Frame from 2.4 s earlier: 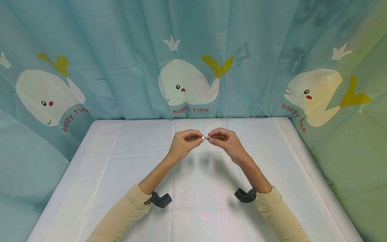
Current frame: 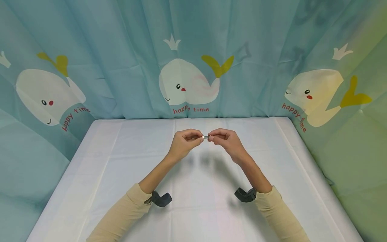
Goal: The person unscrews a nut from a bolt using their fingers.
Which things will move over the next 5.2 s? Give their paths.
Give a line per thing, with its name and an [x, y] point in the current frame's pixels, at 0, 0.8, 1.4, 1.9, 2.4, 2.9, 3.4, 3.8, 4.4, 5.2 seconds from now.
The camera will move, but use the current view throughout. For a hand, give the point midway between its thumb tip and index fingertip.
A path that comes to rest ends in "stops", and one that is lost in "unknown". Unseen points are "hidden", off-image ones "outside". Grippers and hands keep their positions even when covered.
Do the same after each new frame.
silver metal bolt: [206, 137] [206, 137] [206, 137] [204, 140] [199, 145] [197, 149] [196, 153] [196, 155] [196, 157] [196, 158]
small metal nut: [209, 137] [210, 136] [210, 137] [211, 140] [213, 145] [214, 150] [215, 154] [214, 156] [212, 158] [211, 158]
left hand: [203, 139] [203, 139] [202, 139] [201, 141] [197, 146] [194, 150] [193, 154] [193, 156] [194, 159] [195, 159]
right hand: [209, 137] [209, 136] [210, 137] [212, 139] [212, 146] [215, 151] [215, 156] [215, 159] [213, 160] [212, 160]

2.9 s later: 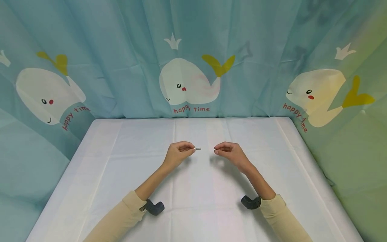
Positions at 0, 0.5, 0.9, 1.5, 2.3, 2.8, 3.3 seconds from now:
silver metal bolt: [197, 149] [197, 153] [196, 154] [196, 157] stops
small metal nut: [215, 150] [215, 154] [215, 156] stops
left hand: [194, 150] [194, 154] [193, 156] [194, 159] stops
right hand: [215, 151] [215, 156] [215, 159] [213, 160] stops

